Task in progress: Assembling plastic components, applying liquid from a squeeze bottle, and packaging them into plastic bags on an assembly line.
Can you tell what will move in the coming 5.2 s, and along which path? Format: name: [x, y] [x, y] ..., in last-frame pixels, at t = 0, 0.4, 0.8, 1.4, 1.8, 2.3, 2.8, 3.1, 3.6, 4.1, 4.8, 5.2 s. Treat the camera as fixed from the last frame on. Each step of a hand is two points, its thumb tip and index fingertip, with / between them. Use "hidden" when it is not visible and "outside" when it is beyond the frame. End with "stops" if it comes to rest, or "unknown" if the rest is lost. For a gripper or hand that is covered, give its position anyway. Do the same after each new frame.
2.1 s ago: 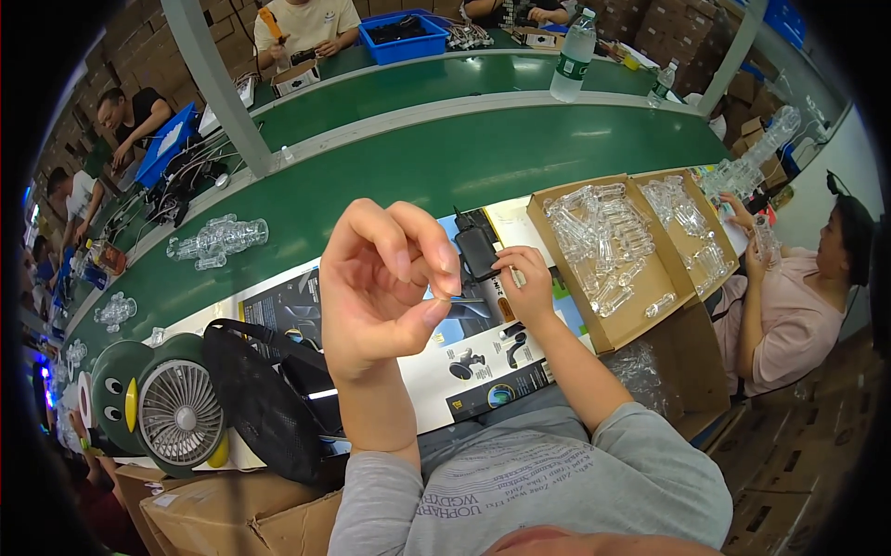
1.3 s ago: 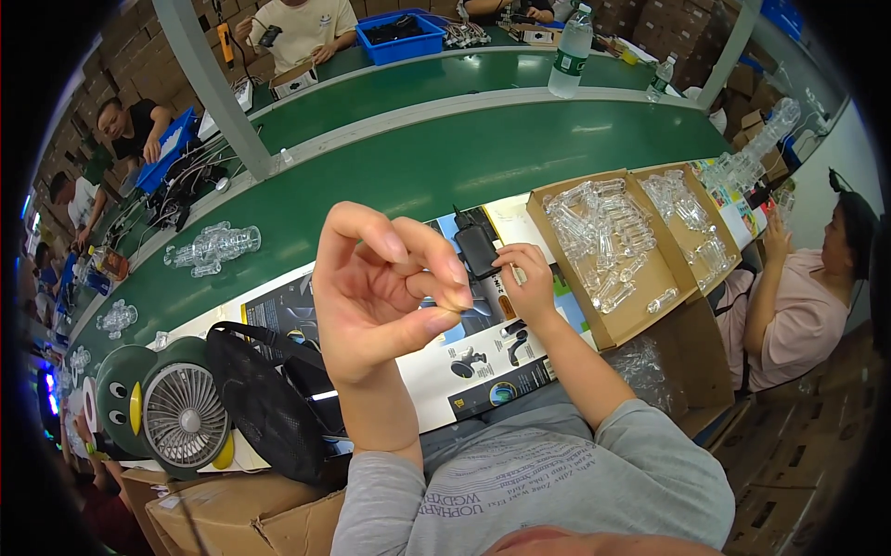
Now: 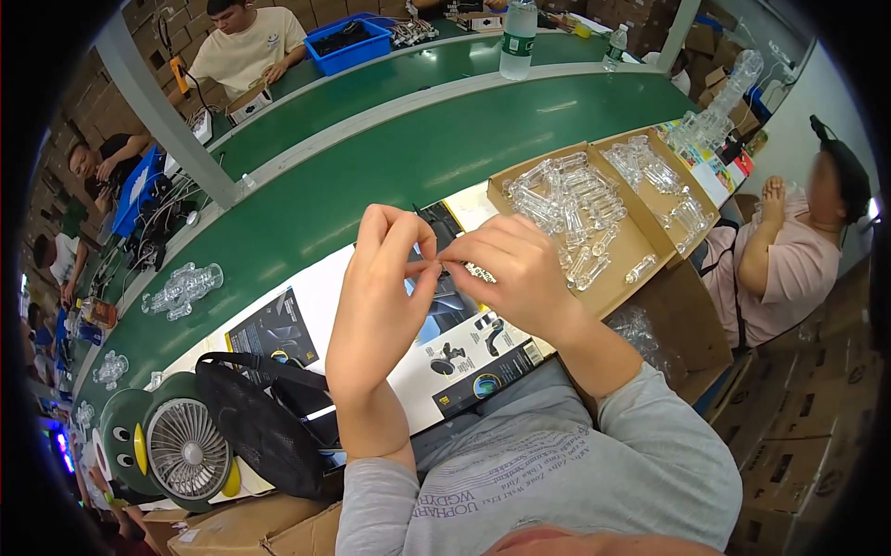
clear plastic round-rimmed part: hidden hidden hidden hidden hidden hidden hidden outside outside [470, 196] [402, 268] [374, 306]
clear plastic fluted part: hidden hidden hidden hidden hidden hidden hidden hidden outside [387, 293] [299, 250] [301, 221]
clear molded plastic part: hidden hidden hidden hidden hidden hidden hidden hidden hidden [301, 148] [237, 298] [239, 272]
clear plastic bag: hidden hidden hidden hidden hidden hidden hidden outside outside [443, 183] [396, 258] [382, 276]
clear plastic bag: hidden hidden hidden hidden hidden hidden outside outside outside [384, 295] [299, 249] [303, 219]
clear plastic bag: hidden hidden hidden hidden hidden hidden hidden hidden hidden [282, 146] [218, 311] [221, 285]
left hand: [430, 265]/[422, 249] [435, 266]/[430, 248] [441, 279]/[440, 271] [509, 126]/[547, 96] outside outside outside unknown
right hand: [459, 265]/[456, 257] [460, 263]/[463, 260] [504, 263]/[506, 259] [435, 349]/[432, 345] [447, 331]/[442, 328] [444, 321]/[439, 319] [445, 328]/[439, 326] [445, 328]/[440, 325] [444, 348]/[434, 336] [497, 202]/[460, 181] [404, 279]/[404, 263] [399, 256]/[408, 246]

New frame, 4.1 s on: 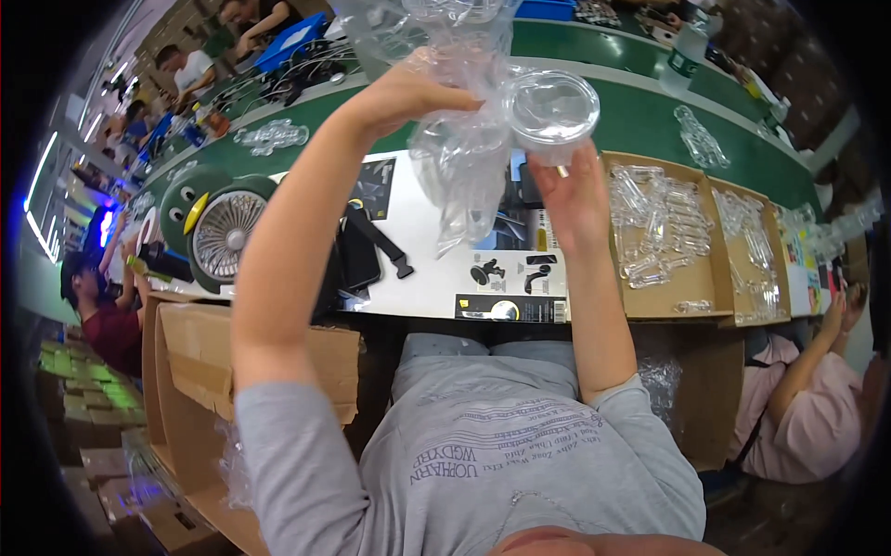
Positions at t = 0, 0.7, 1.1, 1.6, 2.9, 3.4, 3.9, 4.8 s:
clear plastic round-rimmed part: [551, 117] [491, 172] [470, 180] [461, 199] stops
clear plastic fluted part: [459, 160] [415, 130] [427, 109] [440, 108] [364, 152] [375, 162] [359, 167] [355, 146]
clear molded plastic part: [445, 42] [343, 143] [352, 124] [371, 119] [272, 129] [327, 102] [281, 118] [261, 141]
clear plastic bag: [546, 114] [494, 171] [484, 173] [533, 162] [499, 207] [507, 208] [498, 198] [499, 215]
clear plastic bag: [459, 174] [420, 136] [440, 116] [461, 117] [393, 174] [396, 168] [431, 162] [378, 149]
clear plastic bag: [432, 35] [326, 152] [344, 134] [366, 131] [271, 152] [332, 107] [280, 132] [261, 153]
left hand: [475, 102]/[486, 67] [348, 129]/[356, 115] [360, 111]/[368, 100] [376, 107]/[387, 93] [341, 129]/[338, 101] [370, 125]/[360, 111] [322, 117]/[306, 109] [292, 120]/[300, 117]
right hand: [583, 149]/[564, 124] [486, 182]/[491, 169] [487, 152]/[497, 147] [570, 91]/[580, 81] [401, 119]/[401, 117] [426, 135]/[426, 132] [441, 114]/[443, 103] [393, 153]/[398, 138]

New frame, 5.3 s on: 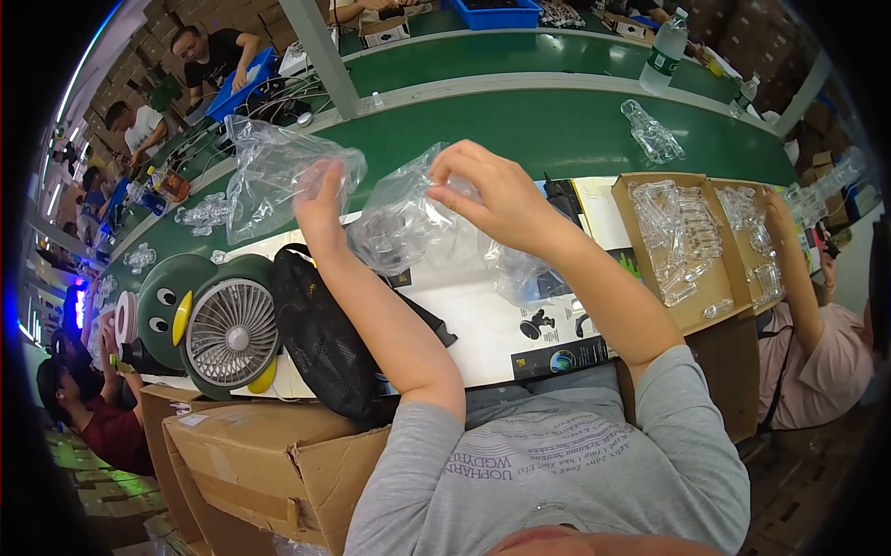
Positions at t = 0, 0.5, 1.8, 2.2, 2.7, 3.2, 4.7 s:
clear plastic round-rimmed part: [514, 271] [514, 271] [514, 271] [514, 271] [514, 271] [514, 271] [535, 176]
clear plastic fluted part: [401, 225] [458, 243] stops
clear molded plastic part: [299, 170] [379, 165] [394, 257] [383, 250] stops
clear plastic bag: [529, 261] [517, 249] [533, 240] [727, 316] [691, 391] [705, 375] [705, 375]
clear plastic bag: [411, 211] [443, 241] [471, 246] [707, 294] [674, 395] [716, 380] [716, 380]
clear plastic bag: [285, 174] [366, 165] [443, 145] [718, 253] [675, 371] [702, 363] [702, 363]
left hand: [336, 163]/[324, 164] [396, 208]/[377, 170] [404, 226]/[411, 199] [372, 185]/[371, 172] [382, 170]/[376, 160] [484, 192]/[476, 179] [495, 157]/[512, 148]
right hand: [433, 190]/[440, 176] [416, 182]/[415, 130] [488, 117]/[495, 119] [687, 190]/[678, 186] [720, 365]/[726, 362] [789, 328]/[786, 333] [548, 239]/[561, 202]

